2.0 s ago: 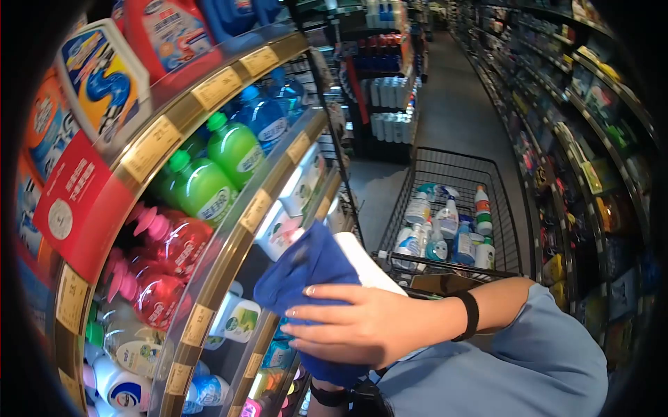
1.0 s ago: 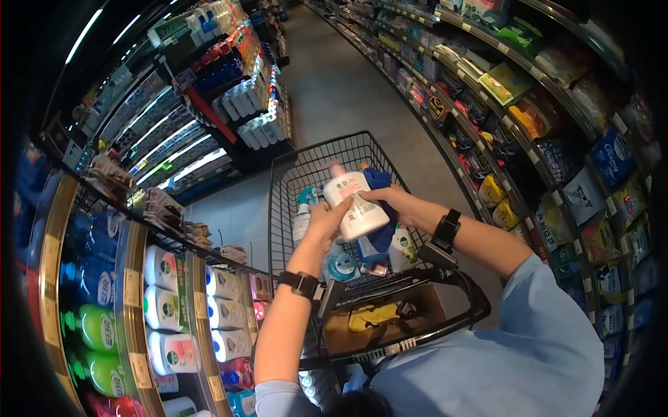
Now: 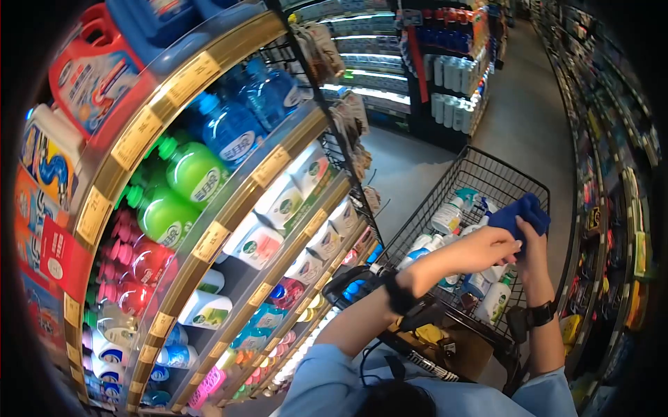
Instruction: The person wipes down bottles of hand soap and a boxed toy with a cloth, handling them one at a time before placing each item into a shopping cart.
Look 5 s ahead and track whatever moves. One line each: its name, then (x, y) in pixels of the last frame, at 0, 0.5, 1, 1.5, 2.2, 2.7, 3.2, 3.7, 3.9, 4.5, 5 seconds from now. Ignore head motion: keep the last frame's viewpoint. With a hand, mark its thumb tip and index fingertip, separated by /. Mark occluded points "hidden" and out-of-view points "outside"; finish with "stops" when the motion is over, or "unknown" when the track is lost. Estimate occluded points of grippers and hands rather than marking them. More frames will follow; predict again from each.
blue cleaning cloth: (519, 219) (337, 279) (374, 270) (445, 220) (462, 201) (405, 194) (311, 167) (322, 176) (325, 180) (324, 188) (324, 189)
Dettol hand soap twin pack with green sleeve: (297, 188) (297, 188) (297, 188) (297, 188) (297, 188) (297, 188) (297, 188) (299, 195) (302, 198) (297, 202) (296, 204)
left hand: (511, 248)/(512, 253) (338, 286)/(344, 276) (358, 256)/(361, 245) (436, 213)/(430, 192) (459, 207)/(450, 175) (308, 211)/(300, 203) (297, 205)/(271, 198) (288, 198)/(277, 208) (290, 193)/(277, 208) (286, 198)/(273, 220) (289, 208)/(267, 217)
right hand: (521, 219)/(522, 206) (335, 276)/(335, 258) (371, 271)/(365, 254) (443, 208)/(432, 195) (463, 199)/(452, 190) (412, 201)/(398, 186) (326, 174)/(309, 147) (320, 171)/(313, 145) (317, 171)/(314, 139) (315, 177)/(321, 151) (314, 177)/(322, 158)

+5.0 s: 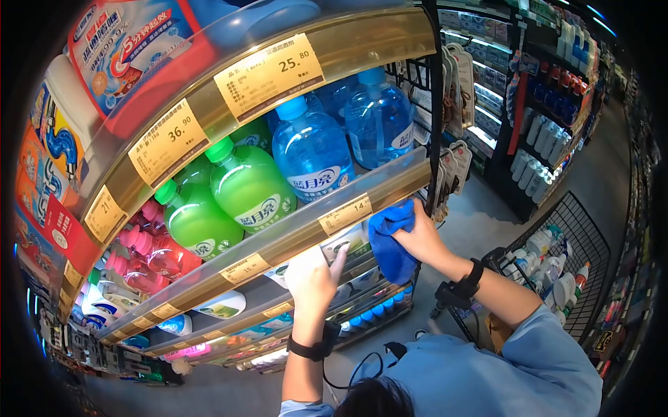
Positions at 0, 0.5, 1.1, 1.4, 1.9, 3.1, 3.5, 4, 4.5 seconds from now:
blue cleaning cloth: (391, 241) (391, 242) (390, 244) (388, 242) (387, 244) (397, 243) (407, 244) (420, 265) (496, 220)
Dettol hand soap twin pack with green sleeve: (355, 243) (355, 244) (356, 243) (352, 247) (355, 250) (359, 253) (360, 257) (362, 270) (379, 302)
left hand: (346, 251)/(319, 249) (348, 274)/(321, 259) (349, 260)/(314, 250) (346, 252)/(317, 252) (339, 245)/(321, 250) (340, 263)/(319, 261) (347, 267)/(327, 262) (346, 295)/(326, 276) (351, 330)/(336, 300)
right hand: (387, 226)/(402, 204) (385, 226)/(400, 203) (384, 227)/(400, 204) (384, 224)/(397, 202) (387, 217)/(394, 199) (401, 238)/(405, 208) (406, 234)/(407, 205) (419, 252)/(416, 225) (490, 242)/(490, 193)

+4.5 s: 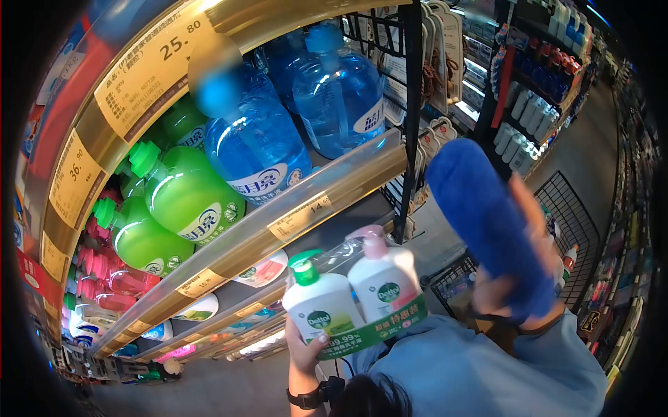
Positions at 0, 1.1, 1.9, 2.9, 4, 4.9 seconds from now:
blue cleaning cloth: (488, 224) (447, 345) (546, 375) hidden (511, 414) outside
Dettol hand soap twin pack with green sleeve: (355, 298) (368, 328) outside outside outside outside
left hand: (324, 336)/(307, 301) (336, 369)/(334, 335) outside outside outside/(440, 416) outside
right hand: (481, 253)/(481, 188) (434, 366)/(451, 330) (532, 407)/(503, 388) (540, 402)/(504, 400) outside/(524, 399) outside

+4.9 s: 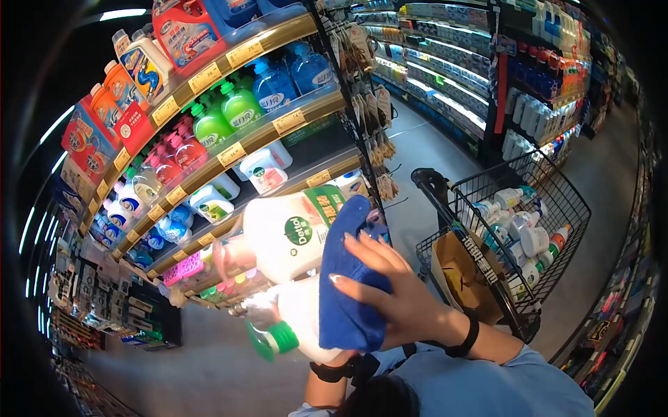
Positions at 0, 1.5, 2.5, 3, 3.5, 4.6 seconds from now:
blue cleaning cloth: (350, 281) (403, 257) (344, 317) (401, 302) (413, 240) (474, 213)
Dettol hand soap twin pack with green sleeve: (305, 271) (315, 267) (278, 263) (291, 268) (340, 290) (358, 225)
left hand: (284, 294)/(286, 250) (244, 315)/(251, 271) (217, 303)/(223, 266) (233, 295)/(245, 255) (264, 295)/(281, 252) (300, 205)/(317, 188)
right hand: (350, 332)/(333, 286) (383, 266)/(401, 216) (344, 345)/(322, 342) (367, 324)/(369, 297) (414, 250)/(372, 250) (466, 234)/(451, 214)

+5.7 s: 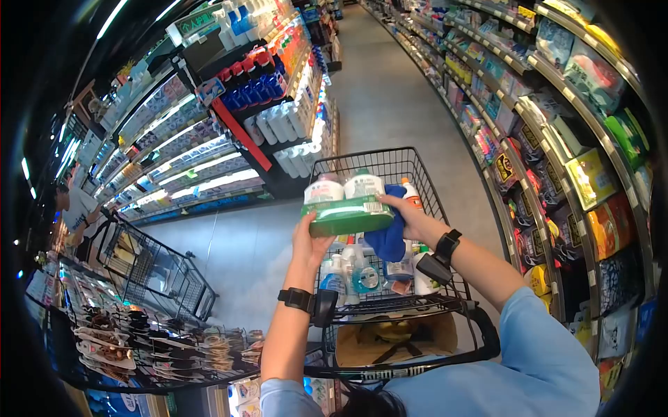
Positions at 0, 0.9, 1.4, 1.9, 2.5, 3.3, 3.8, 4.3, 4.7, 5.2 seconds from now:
blue cleaning cloth: (388, 229) (391, 227) (352, 205) (257, 386) outside outside outside outside outside outside
Dettol hand soap twin pack with green sleeve: (345, 205) (353, 233) (347, 242) stops
left hand: (309, 212)/(317, 209) (331, 247)/(332, 250) (319, 221)/(315, 213) (288, 409)/(266, 379) outside outside outside outside outside outside/(243, 415)
right hand: (380, 195)/(370, 202) (383, 222)/(386, 216) (352, 185)/(346, 185) (264, 404)/(246, 379) outside outside outside/(247, 415) outside/(249, 414) outside/(248, 414) (272, 416)/(258, 416)

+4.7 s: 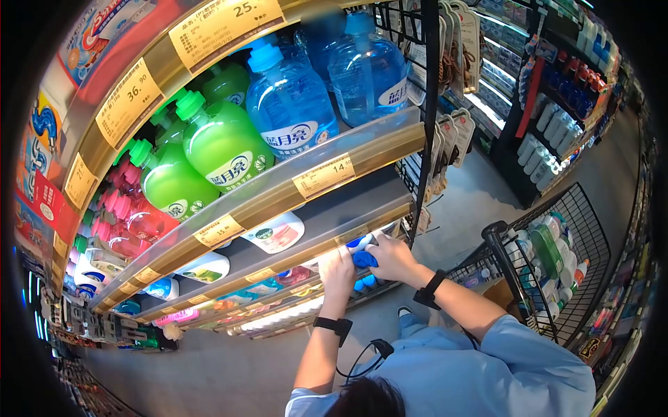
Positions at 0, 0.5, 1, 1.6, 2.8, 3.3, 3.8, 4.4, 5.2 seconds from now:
blue cleaning cloth: (364, 259) (374, 269) (441, 247) (352, 327) (343, 312) (363, 332) (527, 324) (589, 257) (571, 255)
white soap bottle with blue pump: (355, 245) (363, 250) (366, 283) (309, 306) (324, 321) (330, 341) (488, 331) (583, 260) (564, 263)
left hand: (347, 261)/(341, 243) (357, 266)/(351, 244) (381, 298)/(358, 267) (286, 310)/(277, 292) (351, 347)/(342, 303) (314, 369)/(334, 323) (459, 334)/(464, 279) (575, 250)/(571, 244) (577, 221)/(575, 232)
right hand: (372, 264)/(369, 250) (388, 277)/(380, 263) (420, 263)/(419, 240) (368, 349)/(341, 340) (345, 337)/(335, 287) (338, 376)/(335, 323) (489, 355)/(489, 317) (579, 257)/(574, 253) (567, 255)/(571, 251)

